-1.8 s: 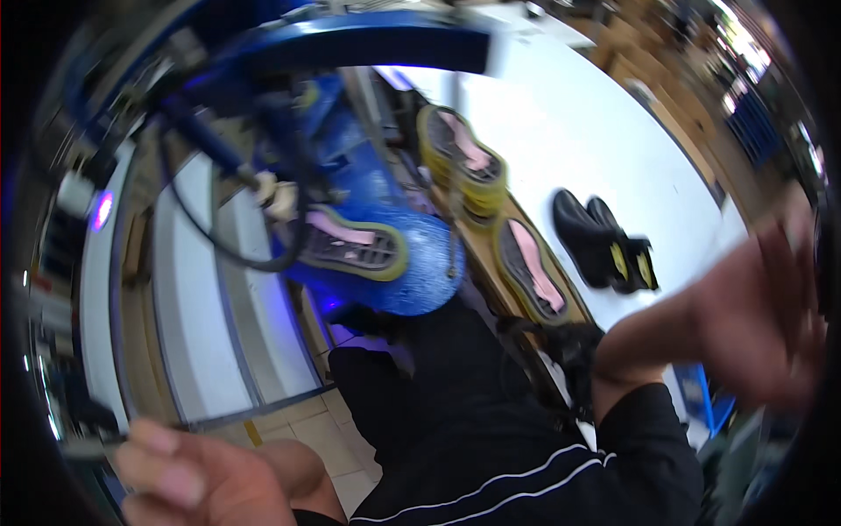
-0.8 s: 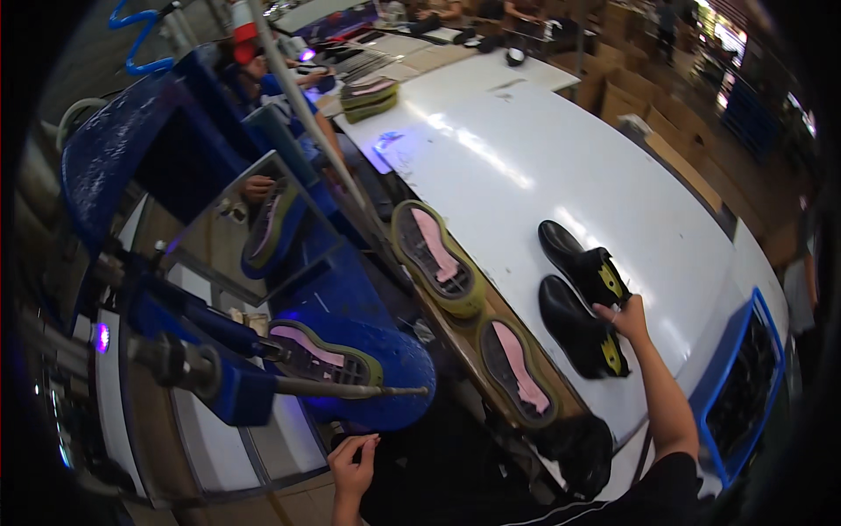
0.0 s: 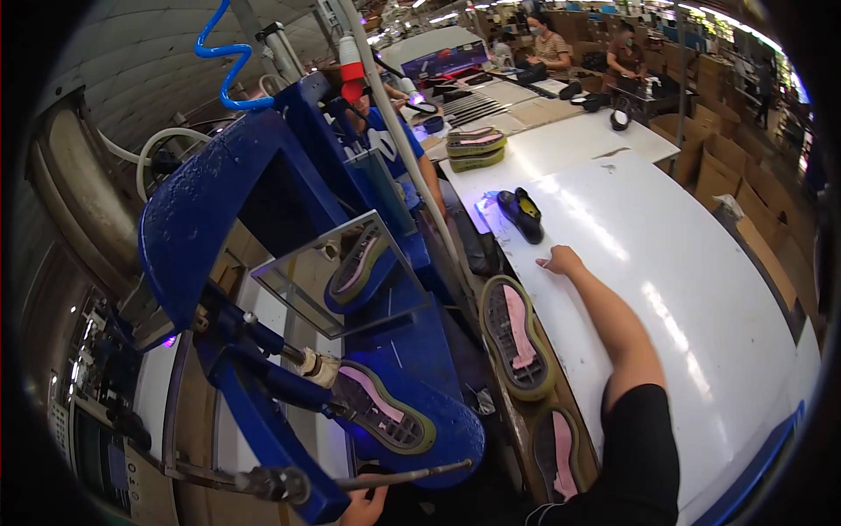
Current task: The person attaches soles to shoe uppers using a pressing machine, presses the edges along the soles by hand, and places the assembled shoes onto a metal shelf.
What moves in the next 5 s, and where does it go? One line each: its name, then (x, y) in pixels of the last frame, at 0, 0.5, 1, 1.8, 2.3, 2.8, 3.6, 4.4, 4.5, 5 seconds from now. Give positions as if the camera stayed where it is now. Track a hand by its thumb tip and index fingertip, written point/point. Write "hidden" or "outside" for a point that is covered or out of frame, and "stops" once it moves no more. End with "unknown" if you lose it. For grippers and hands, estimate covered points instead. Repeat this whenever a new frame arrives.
black ankle boot upper: (630, 432) (630, 432) (634, 423) (469, 420) (444, 424) (460, 418) (452, 421) (385, 392) (388, 394) (394, 392)
blue rotating press platform: (407, 421) (407, 421) (409, 416) (373, 454) (373, 454) (373, 454) (411, 421) (414, 422) (415, 424) (410, 427)
green-edged sole with pink strip: (381, 409) (381, 409) (387, 404) (343, 438) (343, 438) (343, 438) (400, 400) (396, 410) stops
left hand: (383, 479)/(379, 479) (381, 455)/(362, 445) (393, 421)/(359, 414) (354, 424)/(344, 409) unknown
right hand: (539, 263)/(555, 254) (692, 430)/(684, 425) (641, 442)/(661, 421) (510, 426)/(529, 404) (467, 430)/(484, 406) (488, 429)/(506, 406) (465, 445)/(478, 430) (384, 431)/(392, 414) (384, 429)/(391, 414) (383, 429)/(397, 409)

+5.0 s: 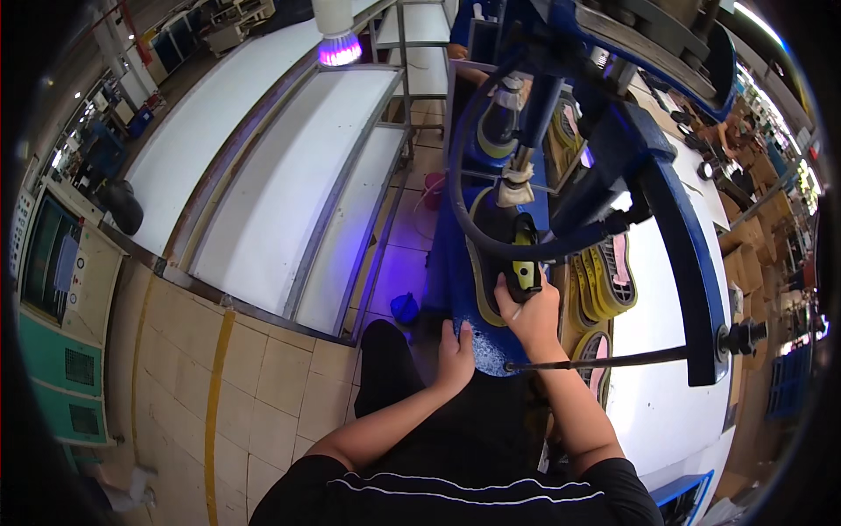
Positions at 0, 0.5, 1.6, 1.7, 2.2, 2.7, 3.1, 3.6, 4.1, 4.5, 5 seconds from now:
black ankle boot upper: (510, 250) (498, 255) (508, 246) (497, 245) (502, 244) (490, 241) (491, 240) (488, 243) (462, 243) (459, 249) (464, 252)
blue rotating press platform: (493, 292) (500, 291) (495, 288) (485, 290) (499, 278) (505, 279) (504, 279) (504, 279) (493, 275) stops
green-edged sole with pink strip: (489, 270) (492, 275) (490, 270) (481, 270) (482, 262) (470, 259) (469, 259) (468, 257) (449, 262) (445, 267) (447, 270)
thin silver marking pen: hidden hidden (537, 302) (532, 299) (533, 298) (533, 294) (532, 292) (536, 293) (526, 341) (516, 377) (547, 300)
left hand: (467, 323)/(463, 324) (451, 248)/(435, 230) (479, 193)/(475, 186) (472, 192)/(467, 186) (466, 189)/(463, 187) (434, 171)/(449, 187) (428, 171)/(446, 186) (425, 172)/(443, 184) (419, 170)/(423, 176) (408, 198)/(413, 204) (405, 205)/(409, 216)
right hand: (500, 281)/(521, 266) (613, 350)/(609, 330) (511, 281)/(531, 275) (505, 282)/(527, 280) (509, 279)/(531, 272) (506, 281)/(529, 275) (506, 282)/(527, 262) (510, 284)/(527, 263) (513, 346)/(544, 311) (533, 366)/(533, 350) (555, 314)/(555, 300)

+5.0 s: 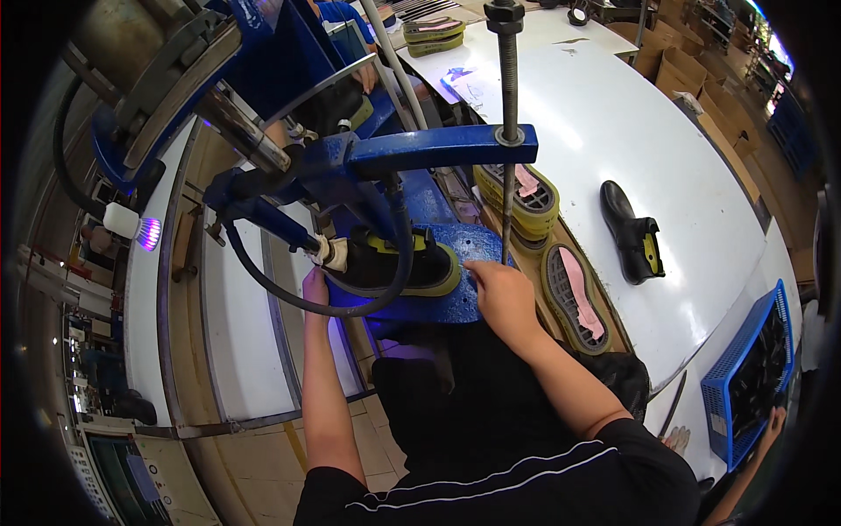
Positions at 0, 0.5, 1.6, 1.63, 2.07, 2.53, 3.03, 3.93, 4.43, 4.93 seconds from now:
black ankle boot upper: (394, 263) (394, 263) (403, 269) (403, 270) (419, 301) (413, 263) (411, 261) (416, 251) stops
blue rotating press platform: (420, 276) (418, 275) (415, 289) (415, 289) (428, 294) (417, 280) (414, 274) (422, 271) (413, 279) (428, 286)
green-edged sole with pink strip: (394, 285) (395, 286) (428, 279) (428, 280) (437, 326) (417, 285) (417, 280) (429, 270) stops
thin silver marking pen: (463, 267) (452, 256) hidden hidden hidden (480, 273) (491, 271) (495, 240) (473, 209) hidden
left hand: (319, 263)/(331, 268) (320, 264)/(331, 268) (382, 358)/(395, 354) (391, 360)/(402, 356) (465, 350)/(475, 338) (511, 290)/(527, 279) (428, 339)/(452, 339) (321, 294)/(340, 301) (353, 344)/(373, 346) (455, 367)/(469, 363)
right hand: (480, 275)/(470, 262) (471, 273)/(461, 259) (457, 234)/(441, 224) (454, 235)/(439, 225) (452, 256)/(439, 251) (507, 269)/(487, 266) (515, 268)/(497, 264) (515, 254)/(497, 240) (495, 219)/(477, 206) (449, 223)/(432, 218)

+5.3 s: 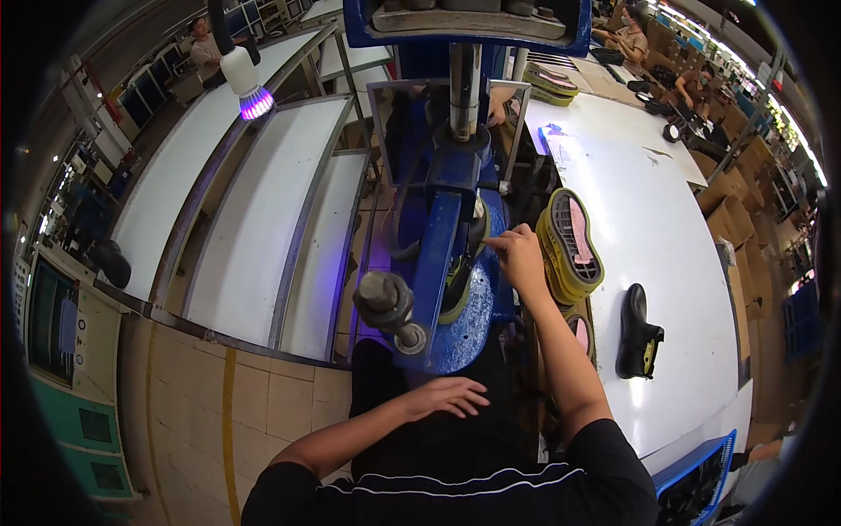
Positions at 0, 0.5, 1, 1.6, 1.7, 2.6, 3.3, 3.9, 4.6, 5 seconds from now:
black ankle boot upper: (468, 250) (471, 255) (451, 259) (454, 265) (451, 265) (453, 260) (463, 252) (380, 252) (273, 210) (280, 243)
green-edged sole with pink strip: (467, 279) (458, 279) (448, 280) (451, 285) (447, 285) (418, 279) stops
left hand: (464, 380)/(482, 391) (417, 358)/(430, 372) (459, 365)/(472, 375) (461, 366)/(473, 378) (460, 367)/(472, 378) (460, 364)/(472, 377) (409, 300)/(433, 303) (362, 255)/(347, 233) (272, 209)/(298, 188) (248, 254)/(260, 229)
right hand: (499, 249)/(488, 240) (498, 250)/(489, 239) (490, 245)/(488, 242) (493, 294)/(490, 278) (496, 303)/(489, 293) (524, 320)/(516, 306) (463, 276)/(488, 251) (460, 295)/(444, 263) (518, 419)/(554, 374) (308, 343)/(313, 291)

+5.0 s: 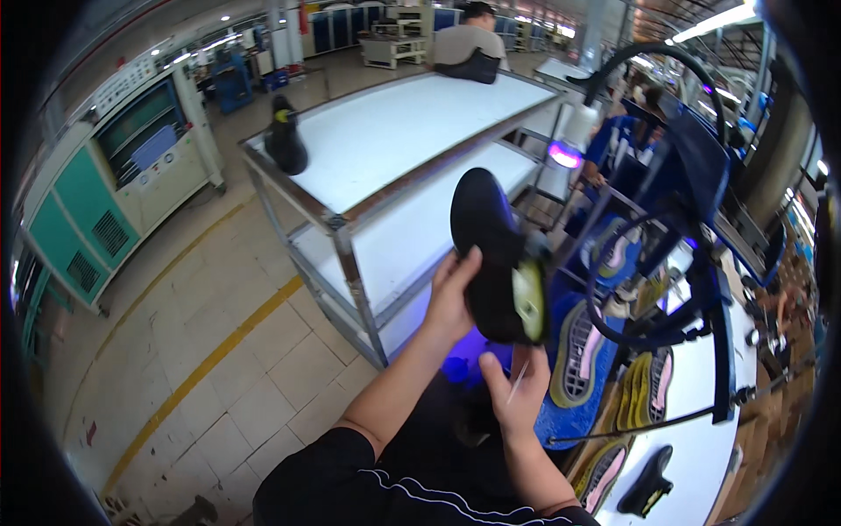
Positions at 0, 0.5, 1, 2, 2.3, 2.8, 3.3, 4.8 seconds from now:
black ankle boot upper: (499, 260) (359, 114) (315, 122) (353, 128) stops
black ankle boot upper: (647, 483) (647, 483) (647, 483) (648, 483) (650, 468) (639, 472) (694, 334) hidden
black ankle boot upper: hidden hidden hidden hidden hidden outside outside (664, 496)
left hand: (472, 251)/(485, 237) (371, 221)/(358, 231) (369, 218)/(369, 232) (343, 199)/(345, 207) (332, 199)/(334, 205) (316, 196)/(320, 212) (322, 190)/(325, 185) (525, 366)/(521, 319)
right hand: (488, 356)/(521, 319) (362, 110)/(382, 104) (308, 138)/(333, 135) (628, 501)/(634, 505) (629, 485)/(632, 488) (612, 496)/(616, 500) (679, 380)/(685, 394) (656, 525)/(669, 515)

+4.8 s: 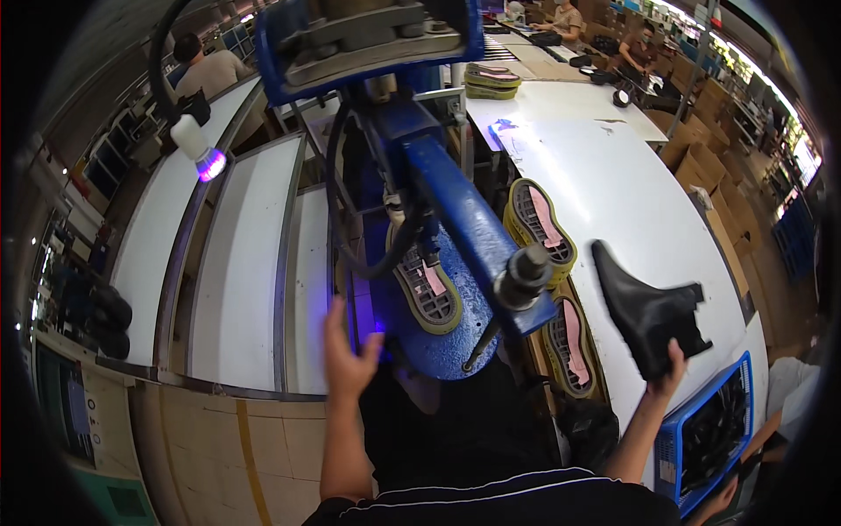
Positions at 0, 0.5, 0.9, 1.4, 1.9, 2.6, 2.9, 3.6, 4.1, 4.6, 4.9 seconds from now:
black ankle boot upper: (648, 313) (440, 262) (413, 260) (422, 267) (420, 273) (426, 272) (411, 275) (419, 268) (416, 277) (414, 284) (411, 289)
green-edged sole with pink strip: (424, 279) (424, 279) (421, 283) (417, 288) (417, 289) (419, 287) (405, 290) (414, 286) (408, 293) (410, 297) (406, 301)
left hand: (375, 337)/(337, 304) (458, 333)/(403, 292) unknown
right hand: (668, 342)/(673, 320) (455, 277)/(469, 252) (425, 287)/(442, 266) (423, 289)/(439, 264) (440, 308)/(455, 260) (441, 304)/(449, 268) (428, 309)/(448, 285) (428, 308)/(445, 275) (435, 307)/(448, 272) (432, 307)/(445, 277) (496, 289)/(483, 265)

